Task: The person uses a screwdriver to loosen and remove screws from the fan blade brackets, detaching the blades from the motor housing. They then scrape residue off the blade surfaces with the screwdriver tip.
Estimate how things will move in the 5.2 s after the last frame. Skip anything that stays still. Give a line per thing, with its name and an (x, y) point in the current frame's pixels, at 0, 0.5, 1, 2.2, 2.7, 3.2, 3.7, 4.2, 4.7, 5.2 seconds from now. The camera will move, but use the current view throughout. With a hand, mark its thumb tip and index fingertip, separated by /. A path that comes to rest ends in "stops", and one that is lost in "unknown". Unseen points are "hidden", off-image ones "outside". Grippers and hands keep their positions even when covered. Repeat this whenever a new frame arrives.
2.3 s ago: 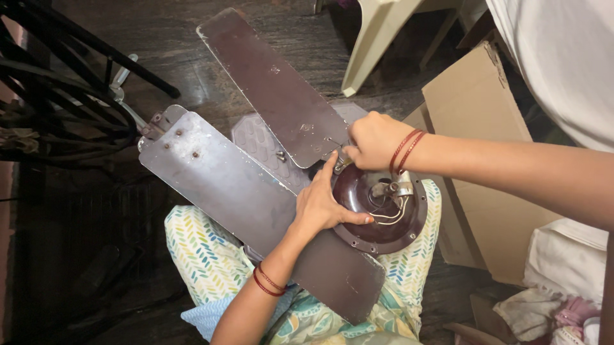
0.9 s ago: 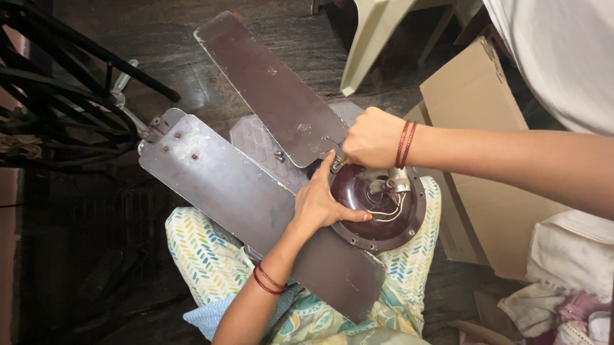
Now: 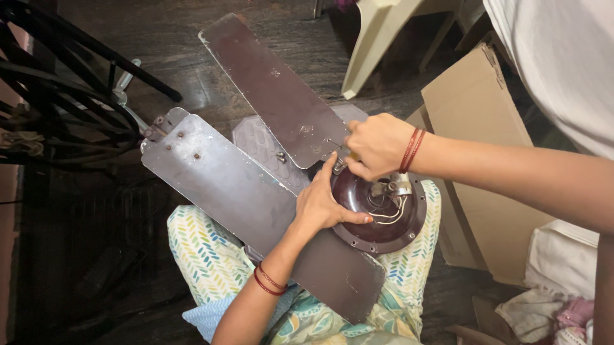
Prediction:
right hand: (351, 162)/(363, 148) (360, 161)/(358, 154) (359, 165)/(356, 149) (348, 160)/(358, 152) (358, 159)/(365, 154) (361, 161)/(368, 151) (358, 156)/(364, 151) (361, 161)/(358, 156) (353, 156)/(371, 148) (366, 158)/(347, 146)

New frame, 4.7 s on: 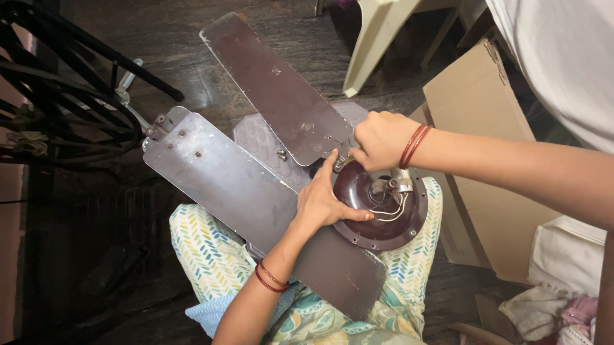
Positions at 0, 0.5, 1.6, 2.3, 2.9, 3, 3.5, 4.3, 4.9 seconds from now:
right hand: (354, 155)/(372, 147) (367, 156)/(349, 145) (358, 158)/(352, 146) (355, 158)/(373, 149) (363, 162)/(349, 153) (359, 160)/(345, 150) (356, 162)/(374, 150) (360, 166)/(346, 146) (361, 163)/(357, 147)

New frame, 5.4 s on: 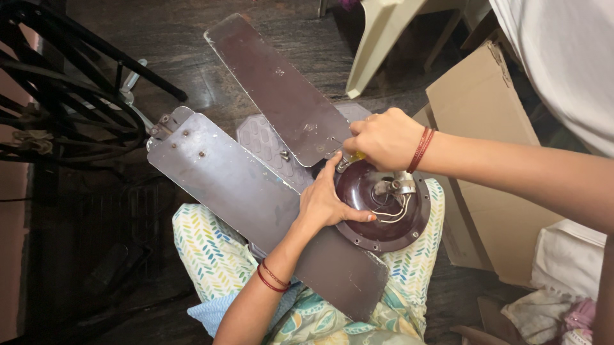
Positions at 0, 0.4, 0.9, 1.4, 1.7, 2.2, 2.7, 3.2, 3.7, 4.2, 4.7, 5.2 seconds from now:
yellow-handled screwdriver: (358, 155) (368, 144) (372, 149) (372, 150) (369, 148) (362, 145) (361, 150) (360, 152) (357, 157) (373, 125) (382, 130) (374, 138)
right hand: (370, 159)/(352, 151) (375, 154)/(371, 140) (383, 149)/(381, 147) (381, 147)/(380, 147) (375, 145)/(379, 144) (367, 145)/(376, 139) (374, 153)/(382, 145) (380, 154)/(373, 144) (378, 165)/(375, 145) (362, 132)/(372, 114) (384, 130)/(394, 108) (385, 133)/(377, 123)

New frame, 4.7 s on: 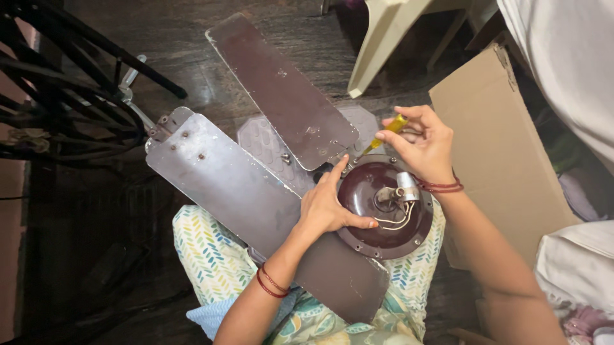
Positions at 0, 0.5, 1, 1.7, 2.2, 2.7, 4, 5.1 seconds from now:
right hand: (387, 133)/(397, 112) (388, 136)/(381, 126) (381, 136)/(398, 118) (382, 134)/(390, 126) (372, 136)/(391, 124) (386, 130)/(395, 123) (382, 132)/(390, 125) (378, 133)/(387, 122)

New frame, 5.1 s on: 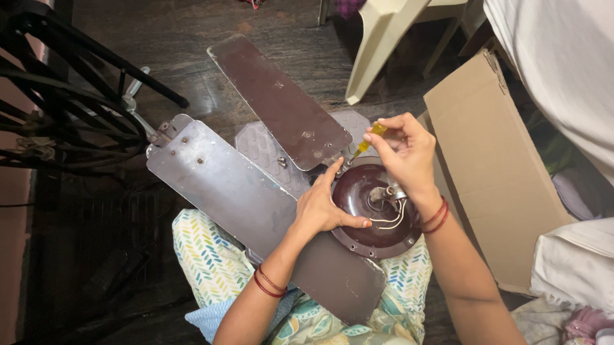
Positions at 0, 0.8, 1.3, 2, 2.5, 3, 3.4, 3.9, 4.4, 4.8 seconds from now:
yellow-handled screwdriver: (369, 138) (396, 133) (381, 138) (371, 142) (370, 141) (381, 132) (368, 154) (364, 156) stops
brown fan blade: (279, 103) (279, 103) (282, 104) (283, 101) (279, 85) (279, 75) stops
left hand: (367, 229)/(339, 158) (367, 228)/(338, 159) (368, 228)/(339, 157) (350, 202)/(291, 146) (293, 129)/(283, 109) (294, 129)/(284, 105) stops
right hand: (370, 135)/(379, 124) (400, 131)/(407, 105) (337, 120)/(341, 128) (337, 126)/(329, 123) (338, 123)/(330, 119) (363, 147)/(363, 140) (350, 167)/(354, 160) (355, 170)/(351, 160) (348, 168)/(358, 156) (356, 168)/(354, 159)

